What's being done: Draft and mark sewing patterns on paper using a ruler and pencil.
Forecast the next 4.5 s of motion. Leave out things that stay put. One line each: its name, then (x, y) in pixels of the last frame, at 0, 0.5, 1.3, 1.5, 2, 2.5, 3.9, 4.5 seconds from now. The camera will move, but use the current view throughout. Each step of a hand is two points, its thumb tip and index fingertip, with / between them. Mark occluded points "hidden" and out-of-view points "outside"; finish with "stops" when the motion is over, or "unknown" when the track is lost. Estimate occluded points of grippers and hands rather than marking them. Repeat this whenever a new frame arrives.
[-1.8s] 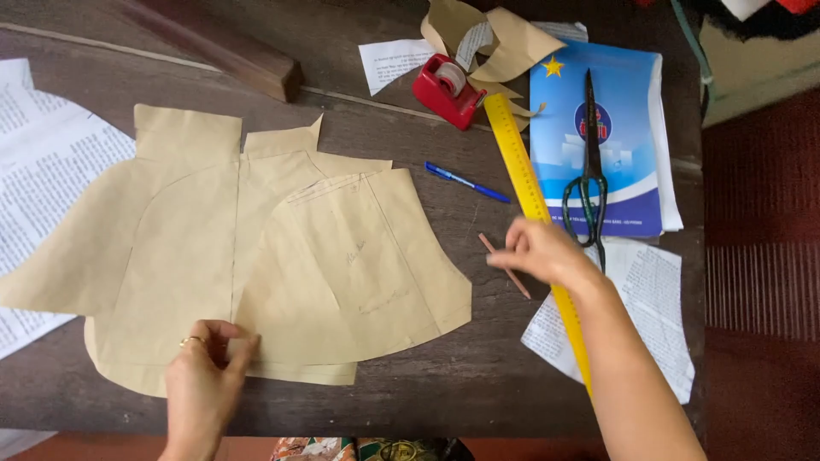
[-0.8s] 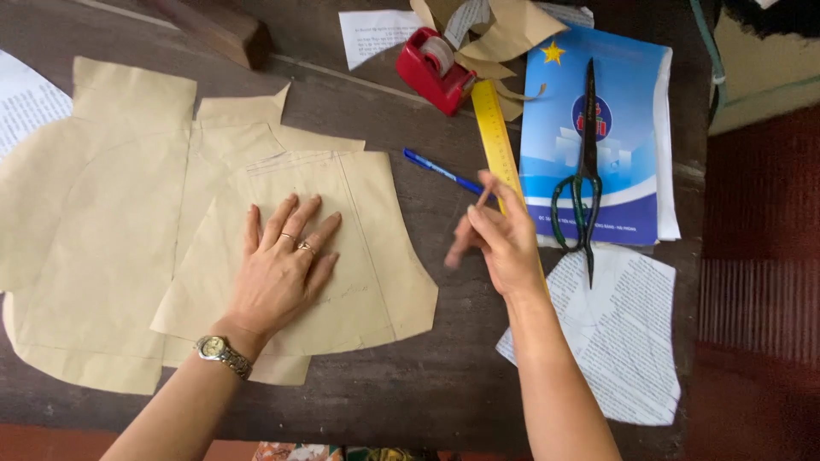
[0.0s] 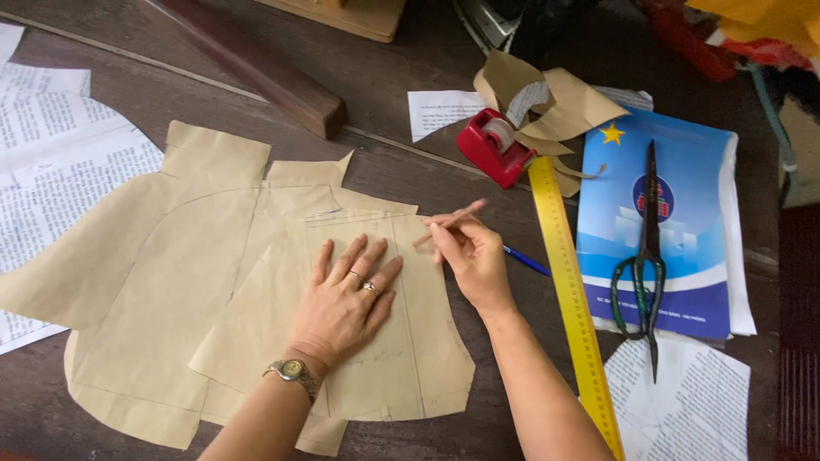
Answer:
wooden pencil: (451, 222) (467, 197) (449, 219) (446, 219) (432, 217) (428, 214) (435, 212) (444, 237)
left hand: (391, 293)/(403, 261) (397, 289)/(407, 255) (395, 295)/(401, 257) (395, 291)/(397, 254) (396, 288)/(397, 250) (395, 288)/(396, 249) (386, 280)/(379, 256) (384, 280)/(379, 256)
right hand: (433, 229)/(425, 226) (459, 195)/(440, 199) (432, 217)/(420, 215) (426, 223)/(429, 212) (425, 219)/(417, 210) (422, 216)/(413, 208) (430, 212)/(418, 208) (435, 238)/(426, 240)

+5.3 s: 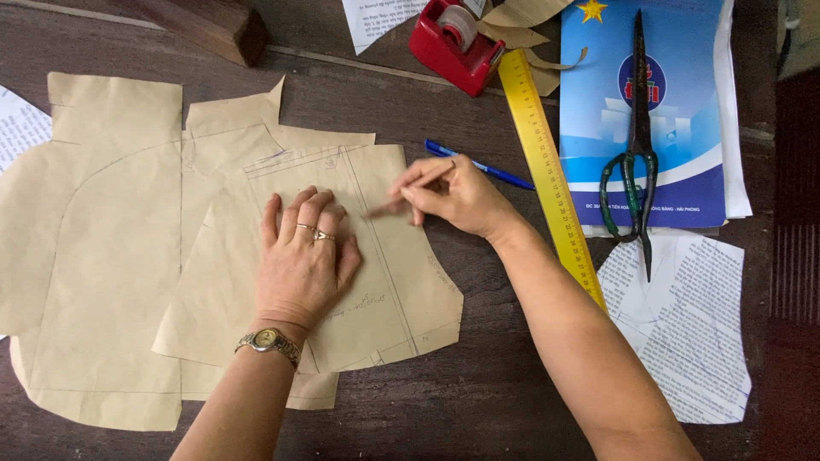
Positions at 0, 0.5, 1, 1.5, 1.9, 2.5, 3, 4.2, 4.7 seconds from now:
wooden pencil: (410, 191) (436, 221) (472, 257) (476, 262) (451, 235) (374, 156) (381, 168) (399, 199) (420, 221)
right hand: (405, 196)/(394, 200) (428, 227)/(421, 235) (464, 263)/(456, 272) (466, 266)/(463, 280) (446, 241)/(433, 240) (368, 162)/(356, 149) (372, 172)/(360, 168) (392, 202)/(381, 209) (413, 224)/(404, 232)

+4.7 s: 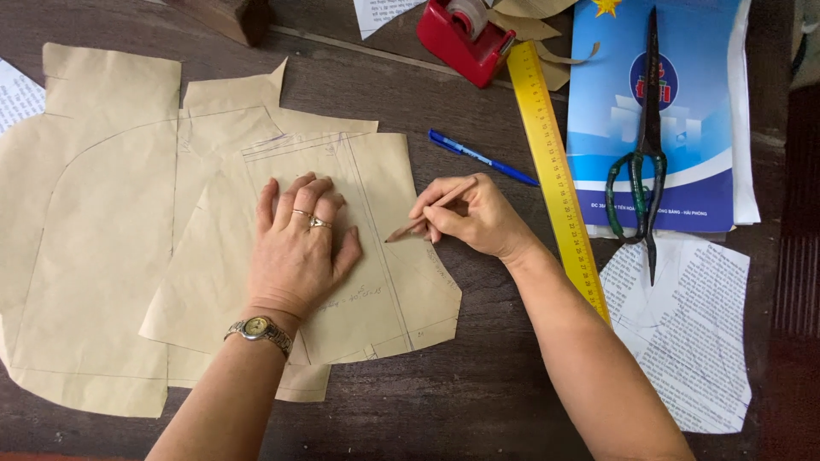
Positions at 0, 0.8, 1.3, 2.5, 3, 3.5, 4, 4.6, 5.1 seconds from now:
wooden pencil: (430, 211) (473, 248) (479, 250) (455, 223) (378, 157) (321, 156) (306, 152) (336, 177) (351, 198)
left hand: (354, 233)/(339, 207) (355, 230)/(341, 203) (355, 228)/(340, 201) (354, 231)/(339, 204) (340, 234)/(338, 209) (334, 238)/(331, 220) (276, 269)/(282, 225) (291, 265)/(285, 226) (290, 263)/(283, 225)
right hand: (423, 215)/(414, 222) (461, 257)/(454, 267) (469, 255)/(462, 268) (447, 226)/(437, 230) (376, 156)/(363, 153) (316, 160)/(302, 153) (300, 155)/(287, 150) (324, 176)/(316, 184) (347, 196)/(338, 211)

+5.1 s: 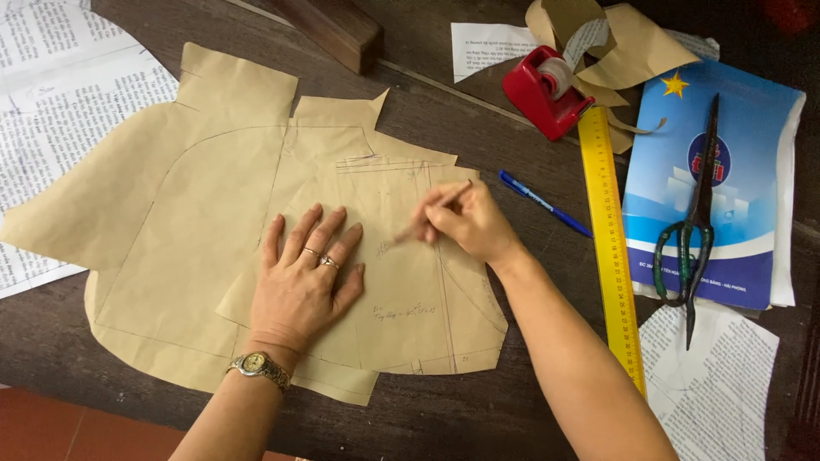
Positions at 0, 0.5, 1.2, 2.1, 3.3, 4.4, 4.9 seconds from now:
wooden pencil: (428, 214) (418, 198) (417, 187) (480, 262) (521, 297) (350, 187) (355, 186)
left hand: (360, 264)/(361, 228) (356, 263)/(357, 227) (358, 263)/(358, 225) (353, 261)/(355, 224) (353, 259)/(353, 223) (340, 279)/(335, 257) (335, 277)/(332, 259)
right hand: (425, 211)/(414, 224) (416, 198)/(405, 197) (410, 191)/(400, 187) (472, 270)/(465, 282) (510, 299)/(510, 313) (349, 187)/(337, 189) (348, 185)/(336, 192)

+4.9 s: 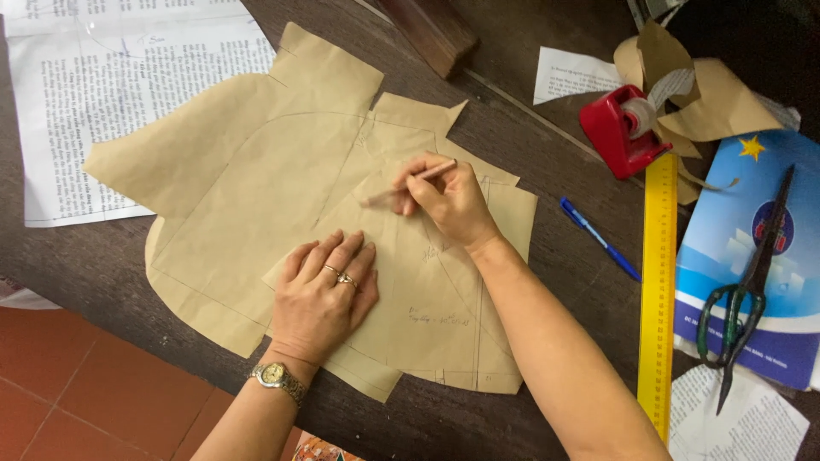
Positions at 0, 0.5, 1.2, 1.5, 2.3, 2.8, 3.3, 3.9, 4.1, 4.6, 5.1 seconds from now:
wooden pencil: (409, 183) (431, 211) (410, 185) (463, 250) (482, 271) (503, 294) (487, 276) (508, 291) (524, 302) (538, 312) (549, 322)
left hand: (372, 269)/(372, 251) (370, 264)/(372, 246) (368, 261)/(371, 244) (366, 262)/(368, 243) (366, 255)/(367, 240) (364, 253)/(365, 239) (360, 250)/(362, 236) stops
right hand: (403, 181)/(390, 185) (425, 208)/(415, 216) (408, 183)/(396, 187) (457, 250)/(448, 264) (478, 271)/(468, 279) (502, 299)/(494, 310) (482, 277)/(472, 283) (501, 294)/(492, 302) (517, 307)/(509, 319) (526, 318)/(521, 333) (537, 325)/(534, 338)

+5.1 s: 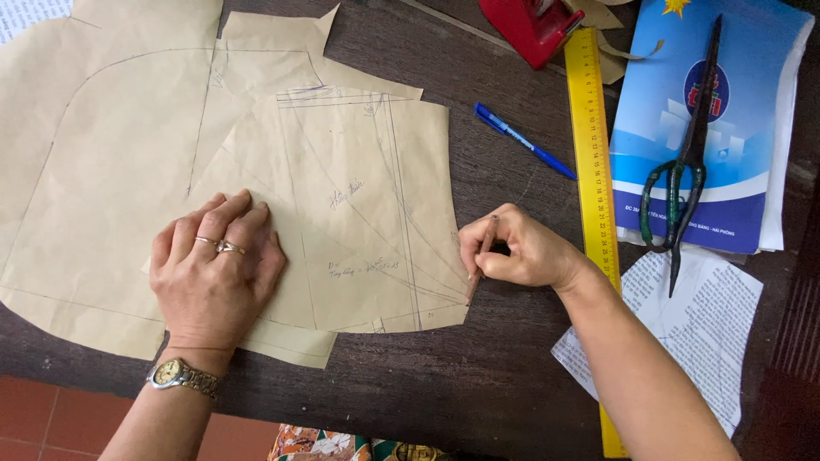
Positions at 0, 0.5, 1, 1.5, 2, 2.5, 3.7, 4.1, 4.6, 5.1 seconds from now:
wooden pencil: (482, 260) (503, 225) (621, 231) (504, 279) (424, 193) (390, 209) (310, 255) (337, 232) (395, 207) (343, 220)
yellow ruler: (596, 200) (596, 200) (574, 239) (440, 239) outside (83, 350) (79, 366) (55, 284) (86, 319) (69, 331)
small brown paper pattern piece: (319, 215) (343, 269) (349, 260) (326, 312) stops
large brown paper pattern piece: (141, 155) (163, 155) (176, 189) stops
left hand: (264, 228)/(262, 213) (288, 253)/(312, 220) (237, 293)/(237, 265) (444, 313)/(434, 268) (35, 302)/(50, 283) (150, 307)/(139, 308) (160, 315)/(142, 308) (119, 207)/(101, 190) (141, 282)/(128, 286) (150, 281)/(132, 278)
right hand: (471, 266)/(469, 280) (502, 223)/(484, 216) (564, 271)/(591, 244) (466, 315)/(481, 288) (427, 199)/(399, 177) (379, 204)/(373, 202) (292, 257)/(284, 254) (319, 236)/(311, 230) (385, 202)/(380, 197) (326, 216)/(319, 216)

